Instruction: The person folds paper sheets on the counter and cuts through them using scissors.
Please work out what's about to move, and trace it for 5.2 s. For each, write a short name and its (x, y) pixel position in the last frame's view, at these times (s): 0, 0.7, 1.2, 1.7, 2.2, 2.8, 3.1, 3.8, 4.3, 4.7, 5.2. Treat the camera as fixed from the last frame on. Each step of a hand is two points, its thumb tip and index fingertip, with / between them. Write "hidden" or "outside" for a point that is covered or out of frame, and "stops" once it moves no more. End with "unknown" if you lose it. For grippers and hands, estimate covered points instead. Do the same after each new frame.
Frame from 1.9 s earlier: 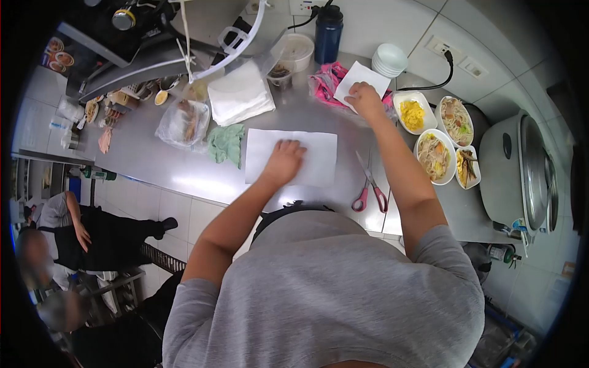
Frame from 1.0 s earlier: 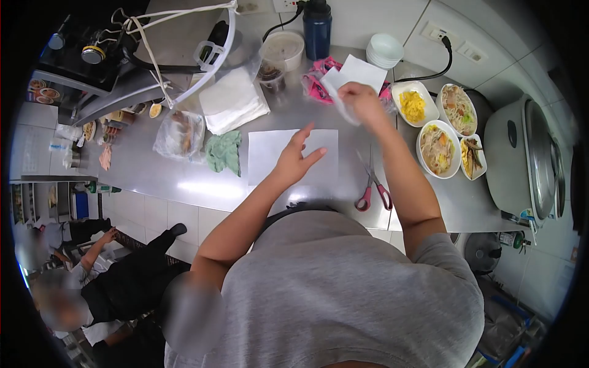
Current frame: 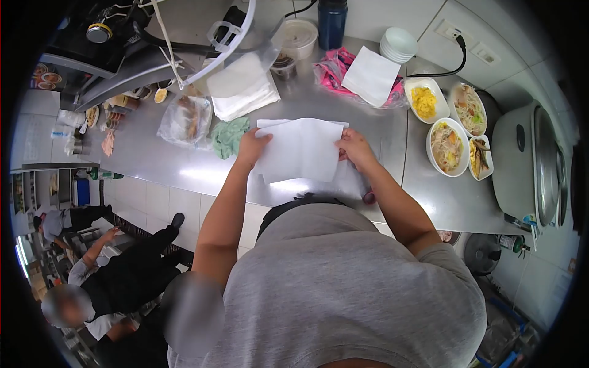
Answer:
left hand: (271, 136)/(264, 131) (270, 128)/(255, 124) (267, 124)/(256, 122) (263, 125)/(254, 117) (295, 153)/(286, 130) (330, 157)/(321, 131) (304, 149)/(293, 125) unknown
right hand: (336, 143)/(335, 136) (343, 142)/(348, 132) (343, 142)/(347, 135) (344, 140)/(351, 126) (287, 152)/(287, 130) (317, 150)/(322, 125) (312, 151)/(321, 125) unknown

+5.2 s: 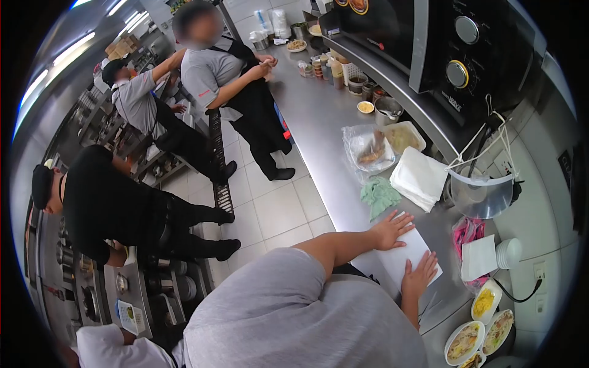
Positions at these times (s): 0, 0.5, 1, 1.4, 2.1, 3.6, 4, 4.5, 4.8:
left hand: (404, 245)/(413, 224) (402, 252)/(412, 230) (257, 150)/(248, 130) (219, 81)/(203, 70) (290, 243)/(287, 249) (316, 251)/(310, 249) (314, 269)/(303, 260) (307, 266)/(304, 259) (310, 276)/(303, 258)
right hand: (410, 261)/(429, 252) (410, 263)/(431, 254) (406, 253)/(422, 243) (347, 248)/(355, 235) (340, 241)/(345, 224) (340, 245)/(339, 227) stops

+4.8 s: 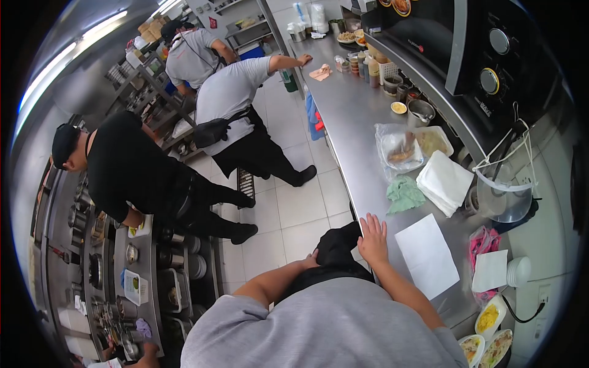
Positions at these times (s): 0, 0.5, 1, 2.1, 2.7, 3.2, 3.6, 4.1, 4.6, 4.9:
left hand: (325, 267)/(320, 249) (324, 254)/(321, 250) (328, 259)/(333, 249) (336, 266)/(338, 256) (336, 268)/(338, 256) (334, 263)/(331, 248) (330, 261)/(324, 244) (332, 261)/(328, 243) (330, 249)/(323, 234) (207, 230)/(156, 178)

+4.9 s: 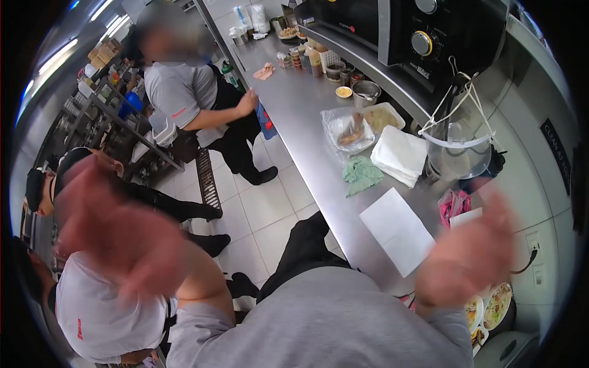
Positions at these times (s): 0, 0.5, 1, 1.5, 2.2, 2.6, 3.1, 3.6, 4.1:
right hand: (411, 256)/(442, 227) (461, 331)/(460, 351) (335, 226)/(333, 215) (327, 250)/(328, 250) stops

